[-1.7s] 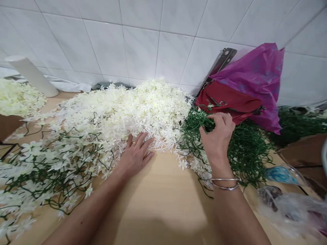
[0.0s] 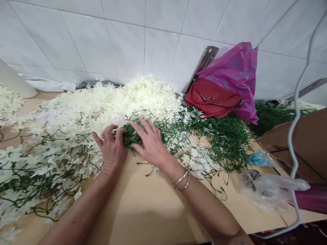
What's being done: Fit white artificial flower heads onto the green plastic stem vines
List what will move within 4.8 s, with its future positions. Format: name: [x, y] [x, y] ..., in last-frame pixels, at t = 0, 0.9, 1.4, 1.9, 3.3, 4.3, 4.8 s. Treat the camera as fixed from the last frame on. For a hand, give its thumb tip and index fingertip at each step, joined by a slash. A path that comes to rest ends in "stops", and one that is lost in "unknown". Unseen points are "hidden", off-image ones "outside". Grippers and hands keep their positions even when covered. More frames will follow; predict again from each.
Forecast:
white artificial flower head: hidden hidden hidden hidden hidden [139, 111] [140, 103]
left hand: [122, 138]/[126, 131] [117, 140]/[122, 128] [137, 166]/[145, 160] [141, 149]/[140, 144] [132, 131]/[126, 118] [136, 110]/[137, 111] [138, 101]/[137, 106]
right hand: [135, 143]/[130, 124] [176, 145]/[169, 136] [150, 147]/[150, 148] [154, 138]/[153, 142] [154, 139]/[152, 141] [150, 127]/[150, 127] [150, 94]/[152, 95]

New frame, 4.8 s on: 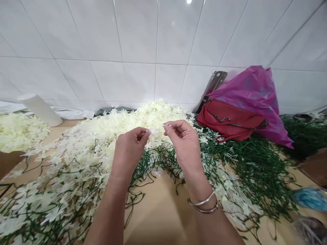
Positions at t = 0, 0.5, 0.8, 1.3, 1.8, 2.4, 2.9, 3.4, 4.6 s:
white artificial flower head: [153, 133] [156, 133] [155, 131] [154, 130] [157, 130] [160, 129] [159, 128] [163, 129] [176, 126]
left hand: [151, 131]/[150, 135] [155, 131]/[153, 132] [153, 129]/[152, 131] [153, 128]/[153, 129] [154, 133]/[156, 130] [156, 133]/[158, 130] [156, 132]/[157, 128] [159, 132]/[160, 134] [144, 141]/[142, 144]
right hand: [164, 126]/[165, 126] [162, 130]/[163, 131] [161, 130]/[162, 133] [161, 131]/[162, 133] [158, 133]/[158, 135] [161, 132]/[162, 134] [160, 131]/[162, 132] [162, 131]/[162, 126] [178, 127]/[178, 127]

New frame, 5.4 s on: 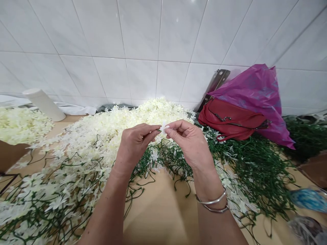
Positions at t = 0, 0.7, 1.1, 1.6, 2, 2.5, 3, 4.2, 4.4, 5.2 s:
white artificial flower head: [164, 128] [165, 130] [166, 130] [166, 132] [167, 130] [168, 130] [168, 130] [168, 133] [168, 133] [169, 124]
single green plastic stem: [157, 130] [159, 130] [160, 130] [161, 131] [162, 131] [163, 132] [164, 132] [164, 135] [164, 134] [164, 127]
left hand: [158, 131]/[163, 128] [159, 132]/[163, 127] [159, 131]/[163, 132] [161, 131]/[164, 133] [162, 132]/[166, 133] [163, 133]/[167, 135] [162, 132]/[168, 134] [165, 135]/[167, 142] [164, 135]/[166, 142] [165, 126]/[168, 136]
right hand: [164, 129]/[166, 129] [165, 131]/[167, 131] [164, 130]/[168, 131] [165, 131]/[167, 131] [165, 130]/[167, 132] [165, 131]/[168, 132] [165, 131]/[168, 130] [167, 135]/[169, 134] [166, 136]/[169, 135] [175, 125]/[176, 119]

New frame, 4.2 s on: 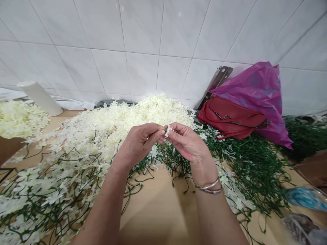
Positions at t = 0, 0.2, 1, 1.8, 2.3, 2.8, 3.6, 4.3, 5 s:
white artificial flower head: [168, 130] [168, 129] [170, 120] [148, 106] [153, 170] outside [155, 236] [164, 238] [160, 228]
single green plastic stem: [164, 131] [164, 131] [164, 123] [154, 132] [152, 178] [150, 226] [145, 214] [150, 218] [145, 214]
left hand: [165, 132]/[166, 139] [164, 131]/[165, 138] [165, 122]/[168, 132] [147, 113]/[146, 109] [180, 143]/[183, 131] [163, 201]/[163, 195] [155, 189]/[156, 196] [161, 198]/[163, 191] [153, 187]/[154, 176]
right hand: [167, 132]/[169, 131] [166, 132]/[169, 132] [175, 122]/[177, 116] [160, 136]/[164, 134] [167, 141]/[176, 147] [173, 141]/[171, 144] [178, 147]/[172, 150] [176, 137]/[173, 141] [162, 154]/[161, 155]

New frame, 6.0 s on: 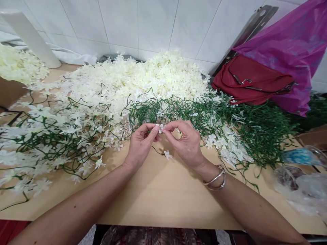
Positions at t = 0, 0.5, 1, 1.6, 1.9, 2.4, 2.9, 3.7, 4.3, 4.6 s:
white artificial flower head: [168, 155] [168, 155] [170, 154] [179, 150] [178, 154] [171, 162] [167, 166] [162, 169] [164, 168] [164, 167]
single green plastic stem: [155, 148] [156, 148] [157, 149] [160, 146] [158, 148] [155, 152] [154, 155] [152, 160] stops
white artificial flower head: [160, 128] [164, 127] [168, 122] [168, 123] [165, 127] [164, 127] [163, 129] stops
left hand: [162, 126]/[160, 130] [162, 127]/[162, 129] [160, 133]/[159, 124] [166, 131]/[159, 132] [167, 132]/[161, 133] [165, 131]/[162, 133] [165, 131]/[162, 134] [164, 132]/[162, 134] [164, 132]/[163, 136] [164, 133]/[163, 137]
right hand: [165, 128]/[165, 133] [163, 129]/[167, 122] [168, 121]/[170, 121] [168, 123]/[168, 123] [166, 126]/[166, 125] [164, 128]/[165, 127] [162, 129]/[163, 130] [165, 129]/[164, 128] [166, 129]/[166, 130] [164, 130]/[165, 131]

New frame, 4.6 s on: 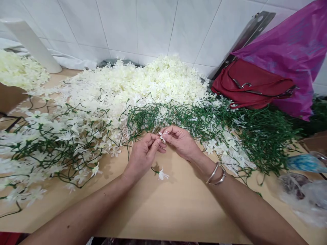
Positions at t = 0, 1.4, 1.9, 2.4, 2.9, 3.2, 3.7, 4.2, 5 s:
bunch of green plastic stems: [162, 116] [162, 116] [173, 120] [190, 122] [200, 123] [204, 125] stops
right hand: [162, 136]/[164, 137] [165, 129]/[161, 133] [163, 134]/[161, 133] [178, 131]/[180, 135] [204, 131]/[198, 133] [166, 135]/[158, 131] [167, 134]/[169, 139] [172, 127]/[170, 129] [170, 129]/[165, 121]

